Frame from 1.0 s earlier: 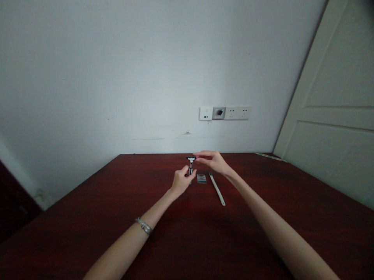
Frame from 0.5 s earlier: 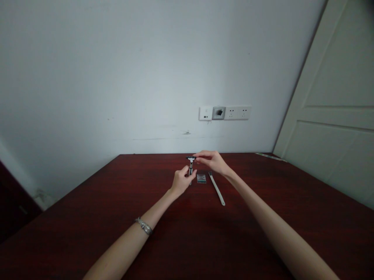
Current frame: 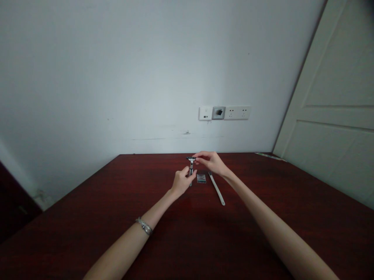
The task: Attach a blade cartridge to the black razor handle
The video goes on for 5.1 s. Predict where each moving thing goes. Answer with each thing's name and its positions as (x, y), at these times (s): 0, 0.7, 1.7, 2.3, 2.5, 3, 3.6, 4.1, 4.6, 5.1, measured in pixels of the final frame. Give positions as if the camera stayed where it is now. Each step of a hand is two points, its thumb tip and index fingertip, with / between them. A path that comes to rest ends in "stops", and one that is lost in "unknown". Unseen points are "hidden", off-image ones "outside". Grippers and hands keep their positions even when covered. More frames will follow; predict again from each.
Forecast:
black and silver razor: (192, 168) (191, 168) (187, 163) (186, 164) (186, 165) (192, 179) (192, 182) stops
left hand: (195, 172)/(189, 178) (195, 172)/(191, 177) (190, 160)/(193, 161) (189, 162)/(192, 164) (190, 162)/(192, 163) (178, 168)/(177, 171) (180, 182)/(181, 180) (184, 184)/(182, 182) (185, 185)/(183, 185) (181, 182)/(180, 184)
right hand: (196, 160)/(193, 158) (196, 160)/(192, 158) (197, 160)/(197, 163) (186, 173)/(190, 177) (186, 174)/(188, 175) (190, 186)/(193, 188) (189, 187)/(193, 188) (189, 181)/(195, 184) (202, 166)/(207, 174) (204, 167)/(208, 173)

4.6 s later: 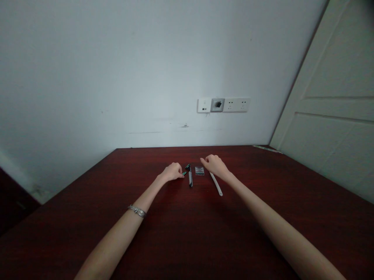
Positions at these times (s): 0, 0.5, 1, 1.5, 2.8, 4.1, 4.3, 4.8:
green and black blade cartridge: (184, 173) (182, 173) (191, 164) (192, 165) (200, 170) stops
left hand: (184, 177)/(181, 177) (180, 175)/(179, 176) (187, 166)/(186, 166) (189, 166)/(188, 167) (183, 168)/(182, 168) (185, 169)/(184, 170) (190, 173)/(188, 175) (193, 172)/(189, 175)
right hand: (201, 159)/(206, 167) (202, 160)/(207, 166) (196, 167)/(194, 163) (195, 166)/(195, 165) (203, 170)/(203, 171) (207, 163)/(206, 164) (207, 159)/(206, 160) (206, 158)/(206, 161)

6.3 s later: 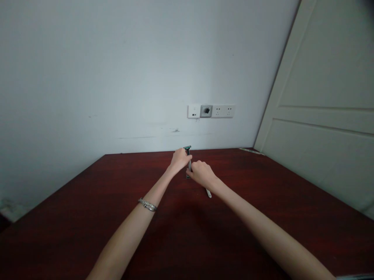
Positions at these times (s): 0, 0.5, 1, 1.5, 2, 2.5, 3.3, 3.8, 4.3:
black and silver razor: (189, 160) (232, 158) (255, 170) stops
clear blade cartridge case: (191, 174) (191, 174) (191, 174) (192, 174) (191, 173) (191, 173) (205, 166) (226, 167) (238, 170)
white-handled brush: (208, 192) (208, 192) (208, 192) (208, 192) (208, 192) (208, 179) (271, 173) (268, 177) (268, 179)
left hand: (191, 156)/(188, 161) (196, 171)/(195, 163) (193, 175)/(191, 168) (195, 170)/(193, 169) (191, 178)/(189, 172) (191, 178)/(189, 172) (205, 170)/(201, 166) (227, 172)/(220, 167) (241, 177)/(233, 168)
right hand: (188, 170)/(193, 171) (234, 166)/(238, 172) (259, 177)/(264, 183) (256, 177)/(265, 182) (209, 179)/(216, 181) (203, 182)/(208, 183) (267, 174)/(272, 179) (265, 177)/(272, 183) (252, 180)/(242, 163)

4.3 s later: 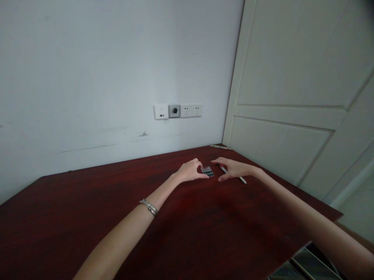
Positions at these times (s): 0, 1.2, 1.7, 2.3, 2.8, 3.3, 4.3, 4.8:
clear blade cartridge case: (207, 171) hidden hidden (236, 169) stops
left hand: (210, 179)/(203, 171) (181, 175)/(177, 171) (174, 176)/(171, 172) (143, 186)/(140, 181) stops

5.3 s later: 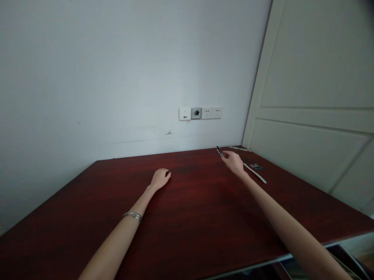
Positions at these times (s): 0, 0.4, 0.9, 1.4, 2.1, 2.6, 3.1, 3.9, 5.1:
black and silver razor: (222, 154) (186, 158) (179, 159) (173, 165) (161, 182) (164, 182) (166, 182) (171, 182) (171, 182)
white-handled brush: (253, 172) (253, 172) (253, 172) (253, 172) (253, 172) (251, 172) (231, 174) (194, 179) (184, 184)
left hand: (171, 173)/(170, 172) (186, 156)/(186, 157) (178, 155)/(179, 157) (175, 163)/(173, 169) (164, 179)/(160, 183) (165, 180)/(162, 183) (167, 180)/(163, 182) (172, 180)/(168, 179) (161, 168)/(161, 173)
right hand: (222, 157)/(222, 153) (187, 163)/(188, 153) (180, 166)/(183, 168) (174, 173)/(177, 175) (214, 165)/(216, 166) (245, 171)/(249, 171) unknown

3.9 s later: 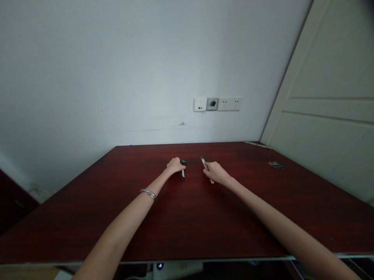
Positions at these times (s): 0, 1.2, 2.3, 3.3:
clear blade cartridge case: (276, 165) (276, 165) (257, 157) (202, 166)
white-handled brush: (207, 170) (196, 174) stops
left hand: (184, 168)/(180, 167) (174, 156)/(174, 161) stops
right hand: (206, 169)/(207, 171) (237, 159)/(236, 156) (251, 159)/(255, 155) (198, 170)/(203, 164)

